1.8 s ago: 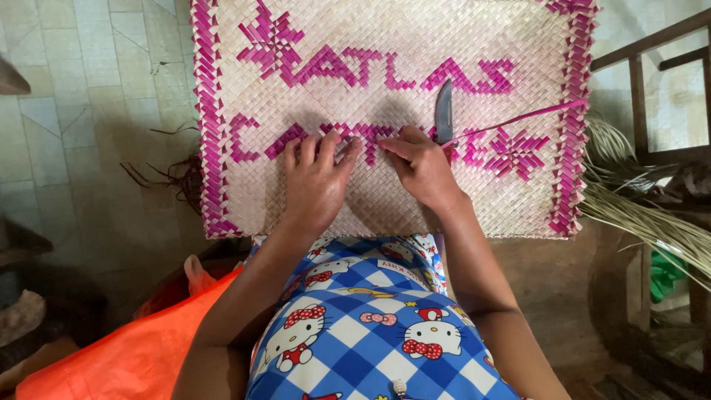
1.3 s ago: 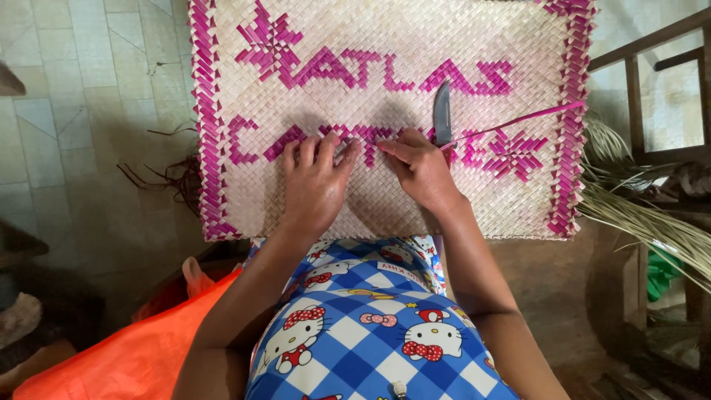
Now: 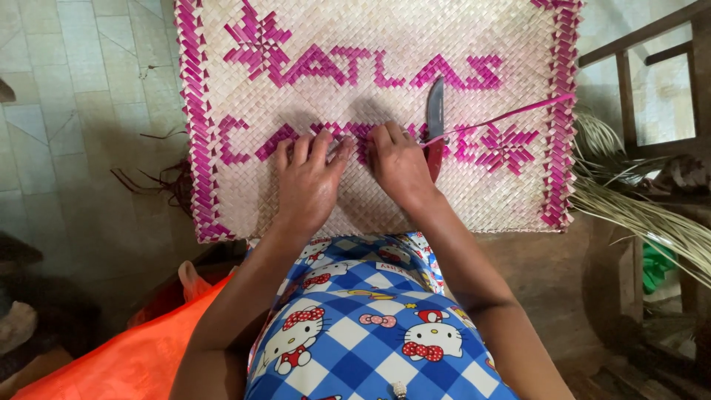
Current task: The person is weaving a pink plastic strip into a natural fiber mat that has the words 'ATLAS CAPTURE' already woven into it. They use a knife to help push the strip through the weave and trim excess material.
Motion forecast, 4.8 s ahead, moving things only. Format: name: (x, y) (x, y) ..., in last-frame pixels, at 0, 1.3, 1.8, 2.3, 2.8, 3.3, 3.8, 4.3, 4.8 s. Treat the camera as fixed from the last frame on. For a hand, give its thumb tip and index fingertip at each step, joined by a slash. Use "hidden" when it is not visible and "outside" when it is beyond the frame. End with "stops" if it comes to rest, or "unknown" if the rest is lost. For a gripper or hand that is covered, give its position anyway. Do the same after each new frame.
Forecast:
knife with red handle: (435, 131) (435, 131) (432, 135) (422, 133) (394, 149) (376, 141) (375, 141) (438, 125) (442, 83)
pink weaving strip: (502, 116) (526, 109) (533, 106) stops
left hand: (337, 158)/(347, 146) (351, 133)/(348, 133) (357, 131)/(348, 133) (353, 138)/(348, 135) (352, 141)/(348, 135) (354, 139)/(348, 137) (370, 145)/(367, 143) (368, 154)/(360, 151) (356, 177)/(366, 152)
right hand: (367, 146)/(374, 143) (460, 137)/(459, 131) (426, 135)/(439, 133) (414, 145)/(422, 123) (395, 158)/(384, 135) (390, 158)/(372, 136) (386, 160)/(370, 138) (442, 132)/(435, 110) (438, 92)/(435, 66)

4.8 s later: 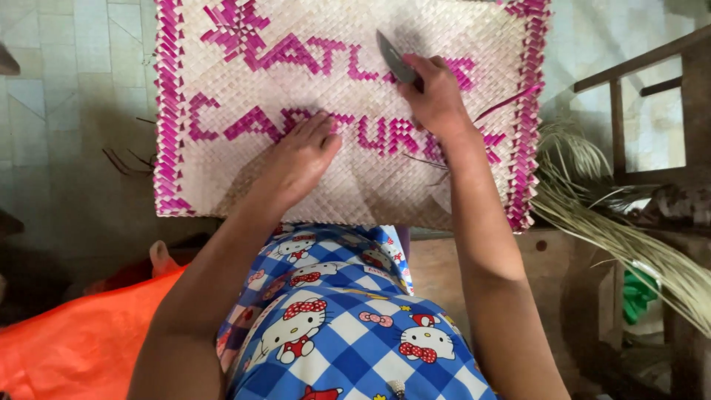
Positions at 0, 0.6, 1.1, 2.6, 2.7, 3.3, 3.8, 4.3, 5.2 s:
pink weaving strip: (502, 104) (502, 104) (503, 107) (395, 125) (393, 122) (395, 111) (353, 185) (330, 161) (342, 209)
left hand: (322, 164)/(332, 139) (245, 267)/(249, 262) (237, 257)/(237, 261) (314, 200)/(323, 194) (315, 198)/(322, 188) (323, 211)/(325, 207) (269, 165)/(273, 162) (65, 108)/(77, 109) (291, 196)/(305, 192)
right hand: (403, 85)/(401, 59) (445, 158)/(439, 150) (440, 174)/(440, 162) (333, 208)/(329, 206) (332, 199)/(329, 204) (346, 211)/(340, 204) (398, 205)/(393, 202) (488, 203)/(485, 200) (458, 224)/(451, 227)

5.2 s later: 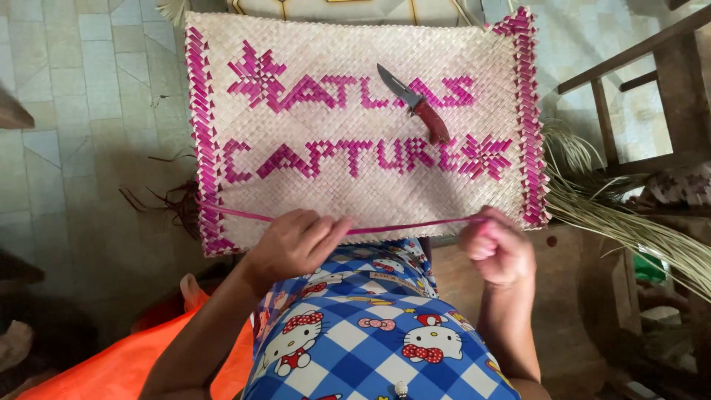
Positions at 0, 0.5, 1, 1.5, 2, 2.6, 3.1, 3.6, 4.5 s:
woven mat with pink lettering: (367, 126) (367, 126) (367, 126) (367, 126) (363, 129) (368, 131) (384, 130) (371, 130) (371, 130)
knife with red handle: (418, 103) (418, 103) (418, 103) (418, 103) (418, 103) (420, 107) (396, 75) (377, 66) (377, 66)
pink weaving strip: (378, 229) (379, 210) (371, 219) (432, 235) (474, 172) (404, 131) (369, 109) (324, 117) (375, 105)
left hand: (337, 224)/(349, 219) (118, 188)/(126, 197) (14, 215)/(17, 236) (120, 192)/(134, 203) (207, 187)/(202, 178) (155, 190)/(164, 196) (220, 213)/(227, 212) (233, 151)/(225, 142) (76, 130)/(91, 142)
right hand: (486, 229)/(479, 232) (704, 255)/(705, 270) (690, 240)/(692, 242) (531, 192)/(544, 187) (551, 184)/(559, 187) (425, 139)/(444, 129) (411, 102)/(423, 89) (348, 125)/(356, 132) (399, 139)/(390, 147)

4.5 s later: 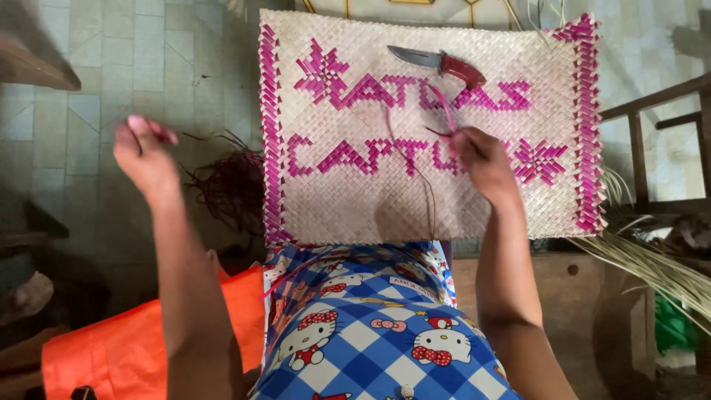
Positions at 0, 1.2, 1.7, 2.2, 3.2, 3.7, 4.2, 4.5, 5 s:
woven mat with pink lettering: (429, 126) (423, 134) (424, 127) (425, 133) stops
knife with red handle: (441, 62) (436, 65) (432, 96) (422, 129) stops
pink weaving strip: (438, 100) (457, 144) (447, 154) (387, 204) (239, 182) (268, 182) (246, 174) (243, 187) (232, 206)
thin metal needle: (435, 131) hidden hidden hidden hidden (294, 230) (280, 216) (277, 223) (274, 228)
left hand: (150, 116)/(161, 128) (266, 228)/(263, 220) (266, 230)/(272, 233) (263, 251)/(265, 250) (247, 294)/(244, 293) (283, 258)/(287, 250) (283, 251)/(287, 240) (285, 245)/(287, 238) (285, 245)/(289, 239)
right hand: (461, 135)/(450, 142) (479, 86)/(484, 70) (438, 113)/(443, 103) (393, 280)/(372, 273) (384, 166)/(391, 178) (292, 193)/(290, 196) (276, 181)/(277, 186) (274, 190)/(273, 194) (260, 198)/(264, 202)

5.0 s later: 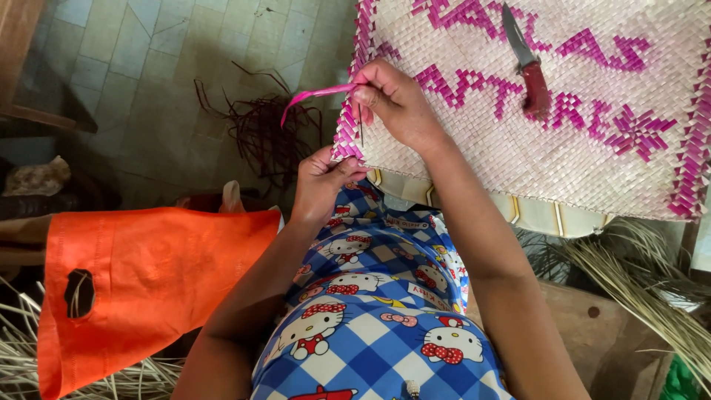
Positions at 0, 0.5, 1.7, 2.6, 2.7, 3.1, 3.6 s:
pink weaving strip: (322, 91) (326, 88) (325, 77) (317, 95) (320, 95) (317, 101) (313, 102)
right hand: (356, 88)/(357, 95) (357, 87)/(358, 94) (356, 83)/(355, 88) (345, 94)/(342, 99) (344, 95)/(342, 100) (341, 97)/(341, 104) (339, 100)/(342, 105)

